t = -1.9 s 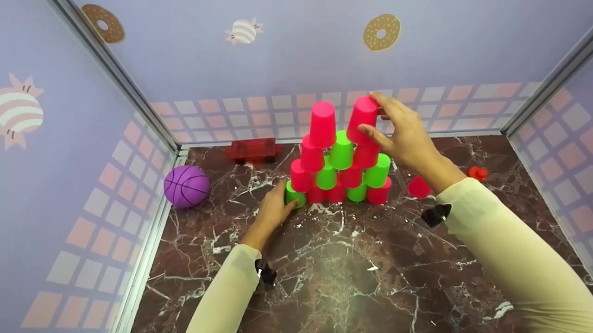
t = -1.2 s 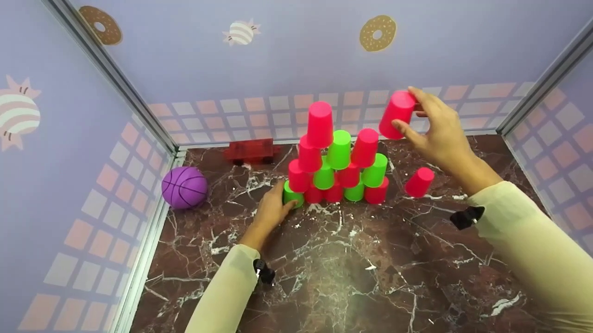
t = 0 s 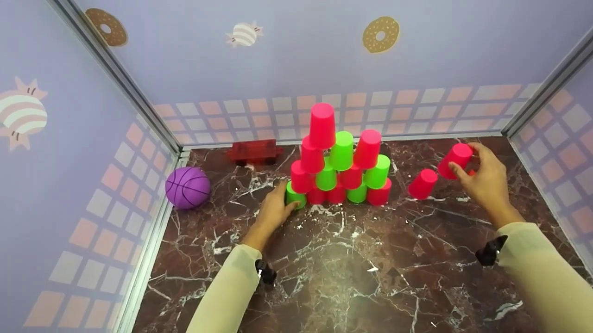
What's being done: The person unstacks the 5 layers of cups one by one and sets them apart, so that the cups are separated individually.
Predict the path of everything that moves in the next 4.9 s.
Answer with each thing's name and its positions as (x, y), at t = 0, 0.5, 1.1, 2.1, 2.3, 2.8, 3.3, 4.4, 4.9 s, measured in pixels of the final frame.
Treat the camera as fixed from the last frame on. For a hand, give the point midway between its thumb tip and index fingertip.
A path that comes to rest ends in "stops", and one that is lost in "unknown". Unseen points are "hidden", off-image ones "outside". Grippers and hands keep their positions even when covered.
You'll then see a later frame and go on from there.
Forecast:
pink plastic cup: (455, 161) (447, 180) (442, 183) stops
pink plastic cup: (322, 126) (322, 126) (322, 126) (322, 126) (322, 126) (322, 126) (323, 125) (342, 119) (369, 114)
right hand: (455, 151) (449, 172) (443, 175) (431, 139) (414, 127) (358, 113) (323, 112) (336, 106) (365, 101)

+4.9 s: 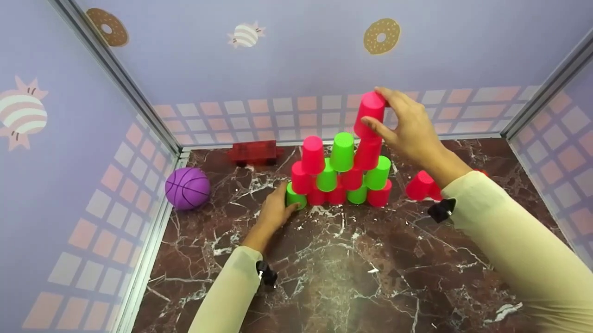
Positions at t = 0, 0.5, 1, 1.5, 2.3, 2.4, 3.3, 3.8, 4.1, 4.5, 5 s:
pink plastic cup: (370, 115) (405, 115) (443, 130) (469, 154) (468, 184) stops
pink plastic cup: (368, 154) (368, 154) (368, 154) (368, 154) (368, 154) (368, 154) (368, 154) (368, 154) (368, 154) (367, 150) (381, 146)
right hand: (366, 102) (403, 102) (442, 117) (467, 141) (467, 174) (466, 176) (457, 154) (396, 137) (376, 135) (367, 138) (381, 137)

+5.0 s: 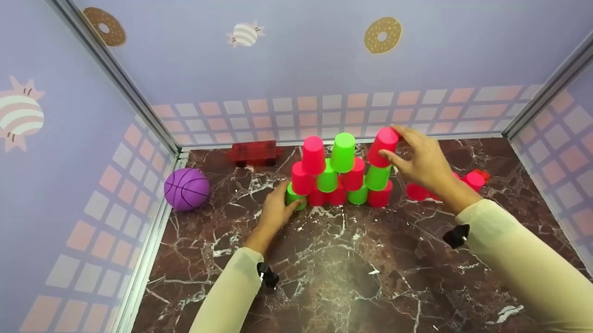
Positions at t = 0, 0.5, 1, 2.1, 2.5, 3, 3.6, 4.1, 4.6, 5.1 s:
pink plastic cup: (383, 147) (415, 154) (433, 181) (428, 207) stops
green plastic cup: (343, 153) (343, 153) (343, 153) (343, 153) (343, 153) (343, 153) (343, 153) (342, 152) (342, 152) (359, 148)
right hand: (382, 137) (416, 143) (434, 170) (427, 196) (429, 187) (408, 154) (358, 140) (342, 138) (339, 141) (358, 135)

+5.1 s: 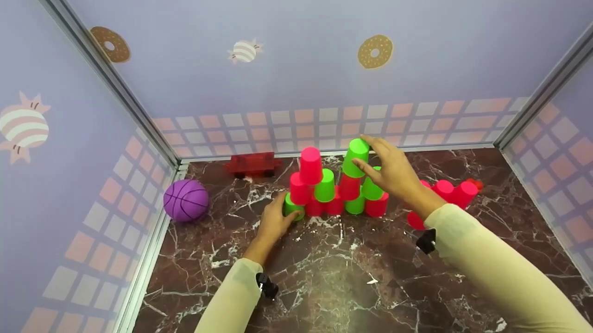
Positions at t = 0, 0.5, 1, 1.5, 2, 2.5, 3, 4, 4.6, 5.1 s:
green plastic cup: (355, 158) (386, 157) (420, 166) (444, 182) (455, 195) (449, 212) stops
right hand: (353, 146) (385, 146) (419, 155) (442, 170) (452, 184) (445, 203) (445, 195) (348, 150) (310, 150) (304, 154)

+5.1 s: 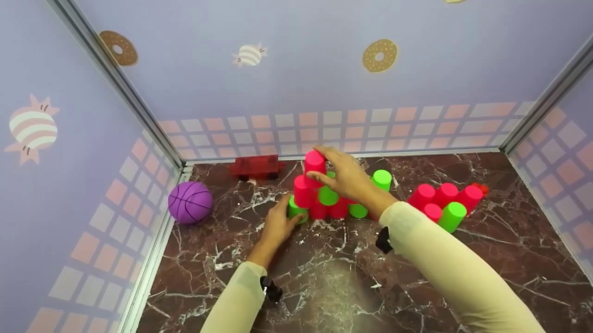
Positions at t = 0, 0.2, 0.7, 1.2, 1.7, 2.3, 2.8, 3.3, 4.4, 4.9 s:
pink plastic cup: (315, 167) (320, 166) (355, 161) (400, 159) (434, 168) (460, 181) (485, 195) (479, 215) (480, 221) (480, 221)
right hand: (308, 157) (313, 155) (349, 149) (396, 147) (430, 157) (457, 169) (481, 182) (475, 204) (452, 175) (393, 165)

